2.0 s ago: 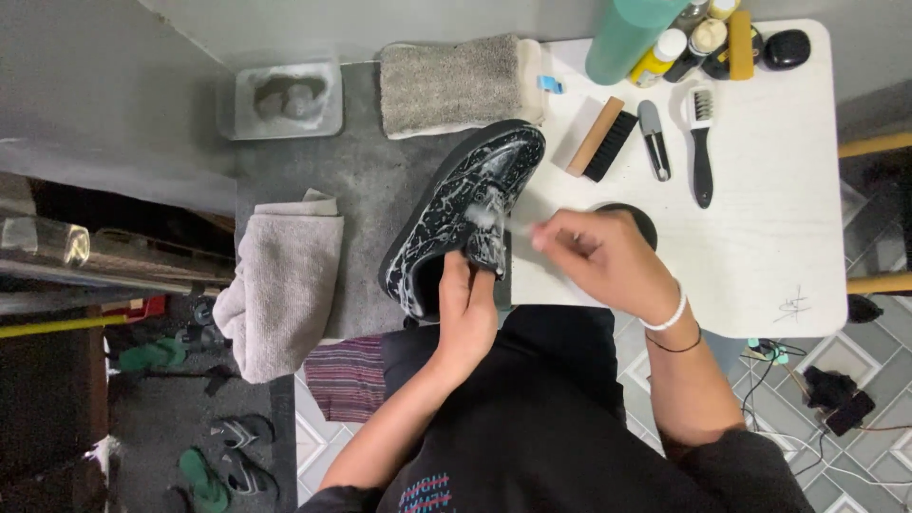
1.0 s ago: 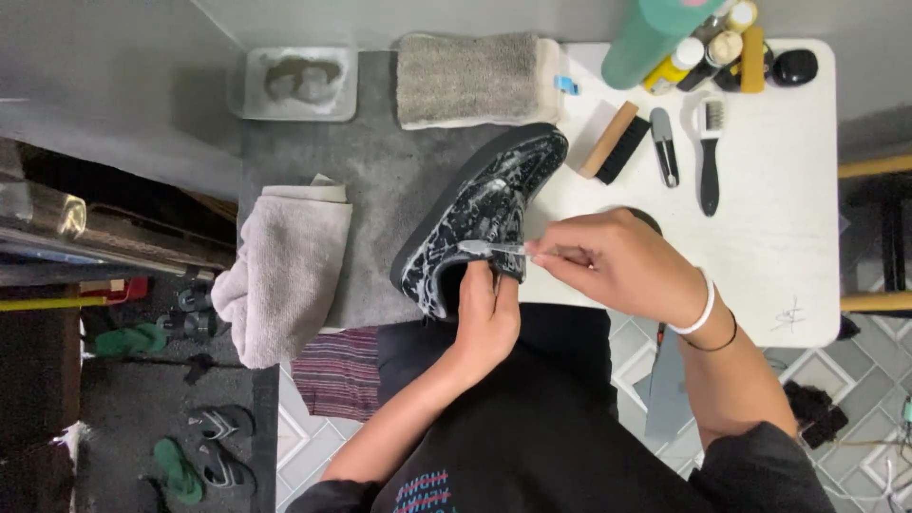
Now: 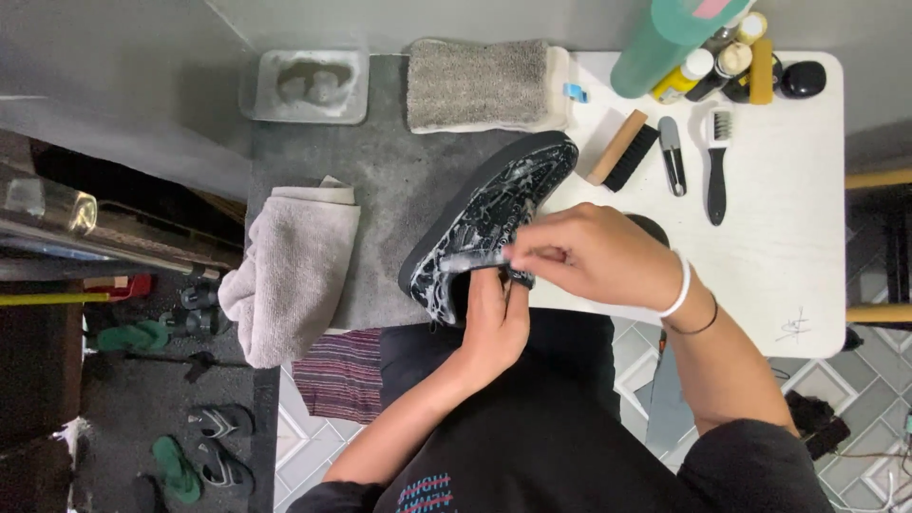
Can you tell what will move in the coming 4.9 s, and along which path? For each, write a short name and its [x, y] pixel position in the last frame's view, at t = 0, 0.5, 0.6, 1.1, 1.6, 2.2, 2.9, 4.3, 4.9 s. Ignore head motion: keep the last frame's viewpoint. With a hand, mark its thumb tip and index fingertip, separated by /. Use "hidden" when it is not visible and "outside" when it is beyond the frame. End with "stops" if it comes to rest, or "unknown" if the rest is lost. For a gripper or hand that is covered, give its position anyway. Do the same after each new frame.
black leather shoe: [484, 221] [485, 218] [485, 219] [484, 224] [485, 222] [481, 217] [475, 203] [471, 190] [457, 202]
clear toothbrush: [492, 258] [477, 249] [472, 264] [519, 205] [539, 194] [553, 181] [569, 163] [477, 118] [369, 92]
left hand: [511, 281]/[504, 228] [512, 284]/[515, 245] [511, 281]/[511, 241] [518, 285]/[501, 237] [514, 280]/[491, 235] [506, 270]/[476, 236] [477, 247]/[451, 230] [454, 217]/[458, 195] [471, 242]/[468, 241]
right hand: [526, 260]/[523, 270] [509, 250]/[497, 260] [505, 267]/[499, 279] [547, 216]/[554, 228] [560, 208]/[557, 216] [580, 200]/[573, 203] [587, 183]/[583, 178] [504, 138]/[499, 120] [403, 89]/[403, 93]

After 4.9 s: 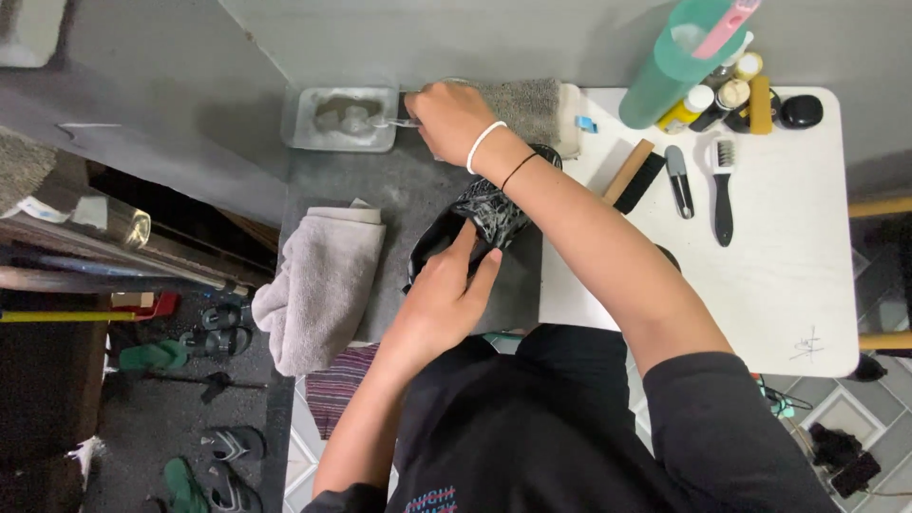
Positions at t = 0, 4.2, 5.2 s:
black leather shoe: [482, 217] [503, 215] [500, 205]
clear toothbrush: [399, 123] [427, 155] [427, 155]
round black sponge pad: [667, 259] [667, 259] [631, 268]
left hand: [494, 252]/[490, 253] [497, 229]/[477, 245] [439, 223]/[450, 223]

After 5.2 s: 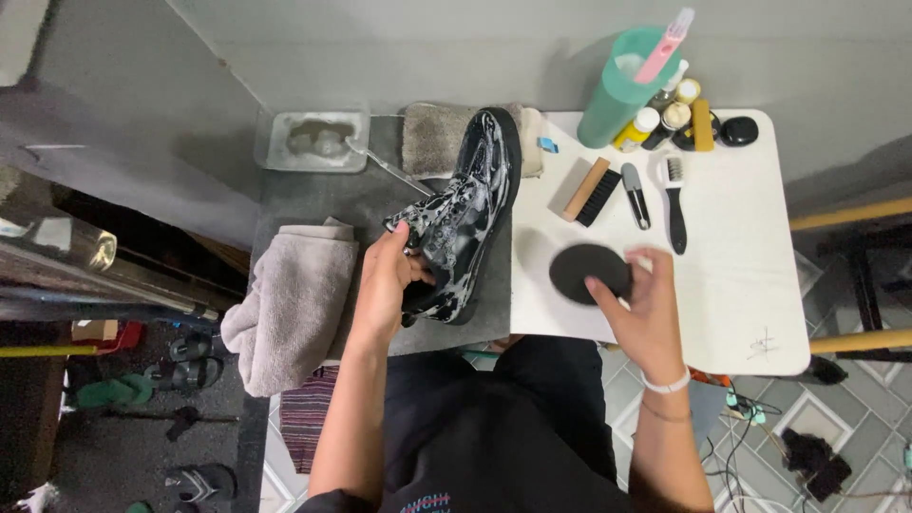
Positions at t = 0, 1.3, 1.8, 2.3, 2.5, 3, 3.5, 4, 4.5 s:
round black sponge pad: [590, 274] [486, 257] [501, 307] [500, 180] [466, 217] [470, 292] [550, 263] [468, 255] [532, 278]
left hand: [404, 234]/[416, 236] [400, 238]/[396, 234] [400, 238]/[397, 235] [406, 243]/[415, 236] [412, 236]/[439, 249] [403, 224]/[444, 243] [407, 239]/[440, 261] stops
right hand: [591, 282]/[631, 253] [490, 268]/[490, 252] [505, 312]/[505, 294] [511, 194]/[497, 169] [486, 230]/[467, 207] [481, 299]/[461, 290] [542, 271]/[540, 253] [481, 265]/[457, 248] [528, 280]/[519, 263]

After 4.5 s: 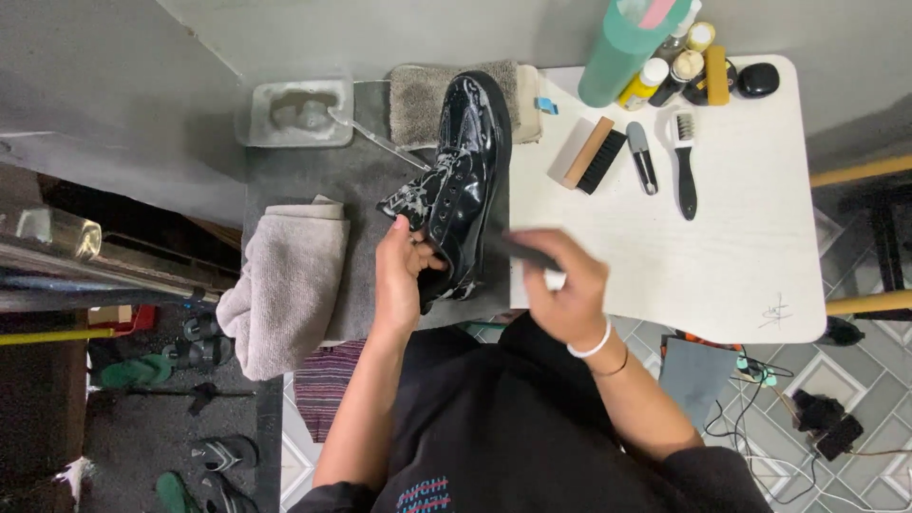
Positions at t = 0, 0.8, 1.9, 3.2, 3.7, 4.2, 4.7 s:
black leather shoe: [459, 185] [460, 180] [475, 180] [456, 183] [476, 166] [444, 149] [440, 154]
round black sponge pad: [524, 252] [480, 287] [503, 233] [520, 265] [485, 269] [557, 218] [532, 261]
left hand: [399, 217]/[433, 230] [400, 215]/[430, 232] [437, 229]/[426, 199] [413, 206]/[453, 216] [422, 177]/[468, 159] [463, 247]/[458, 151] [399, 258]/[425, 167]
right hand: [524, 253]/[514, 235] [485, 287]/[479, 269] [510, 245]/[505, 220] [522, 270]/[521, 253] [507, 271]/[479, 247] [568, 218]/[563, 190] [534, 262]/[534, 234]

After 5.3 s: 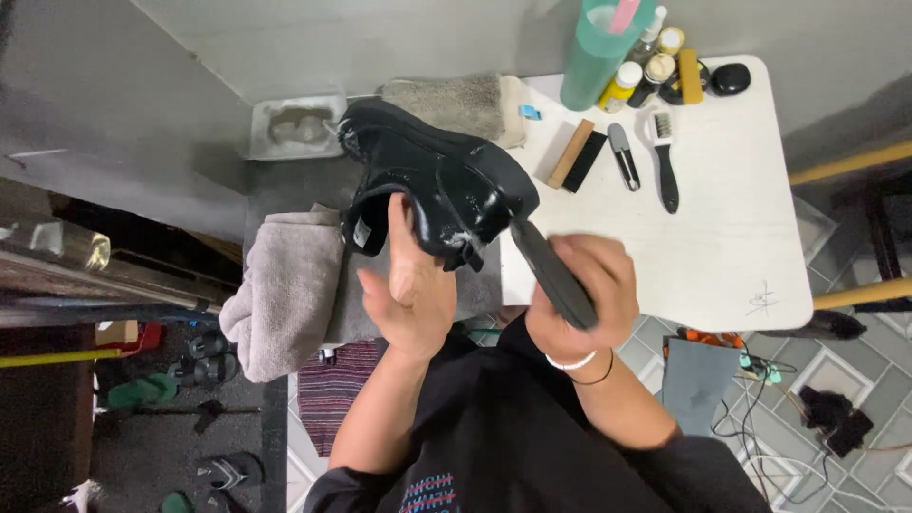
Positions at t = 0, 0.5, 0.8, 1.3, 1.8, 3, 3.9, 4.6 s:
black leather shoe: [435, 174] [429, 171] [435, 168] [443, 175] [459, 192] [440, 184] [457, 171] [456, 173]
round black sponge pad: [551, 272] [567, 259] [492, 240] [525, 253] [536, 262] [506, 232] [510, 256] [499, 257]
left hand: [354, 275]/[402, 177] [351, 263]/[407, 170] [384, 278]/[429, 185] [365, 282]/[425, 167] [325, 297]/[418, 176] [295, 248]/[399, 155] [345, 262]/[423, 185] [314, 253]/[411, 180]
right hand: [543, 270]/[556, 245] [547, 250]/[553, 245] [501, 234]/[484, 219] [515, 241]/[520, 232] [516, 242]/[522, 239] [492, 220]/[495, 206] [504, 247]/[501, 227] [487, 250]/[492, 232]

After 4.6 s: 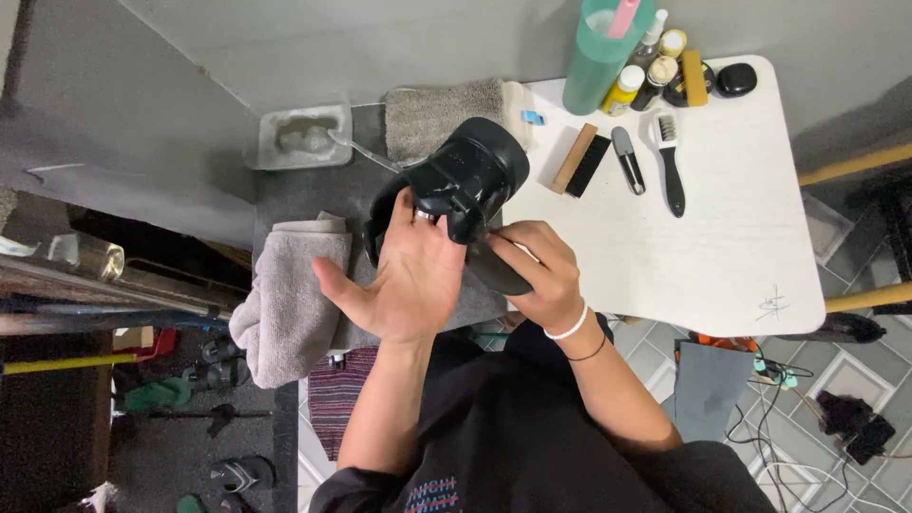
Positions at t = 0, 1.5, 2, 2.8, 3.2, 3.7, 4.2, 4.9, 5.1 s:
black leather shoe: [453, 182] [400, 190] [390, 203] [406, 199] [425, 185] [420, 181] [417, 173] [390, 172] [405, 163]
round black sponge pad: [499, 264] [559, 226] [543, 243] [524, 276] [583, 242] [541, 233] [523, 225] [484, 287] [484, 222]
left hand: [314, 264]/[409, 190] [463, 332]/[451, 186] [475, 373]/[425, 188] [441, 371]/[440, 186] [428, 365]/[443, 193] [423, 362]/[442, 189] [437, 369]/[439, 187] [406, 346]/[413, 188] [417, 354]/[426, 214]
right hand: [487, 257]/[492, 239] [551, 223]/[537, 218] [533, 223]/[542, 222] [519, 262]/[518, 251] [544, 244]/[556, 225] [523, 226]/[523, 212] [515, 218]/[508, 197] [493, 274]/[463, 262] [502, 203]/[460, 187]

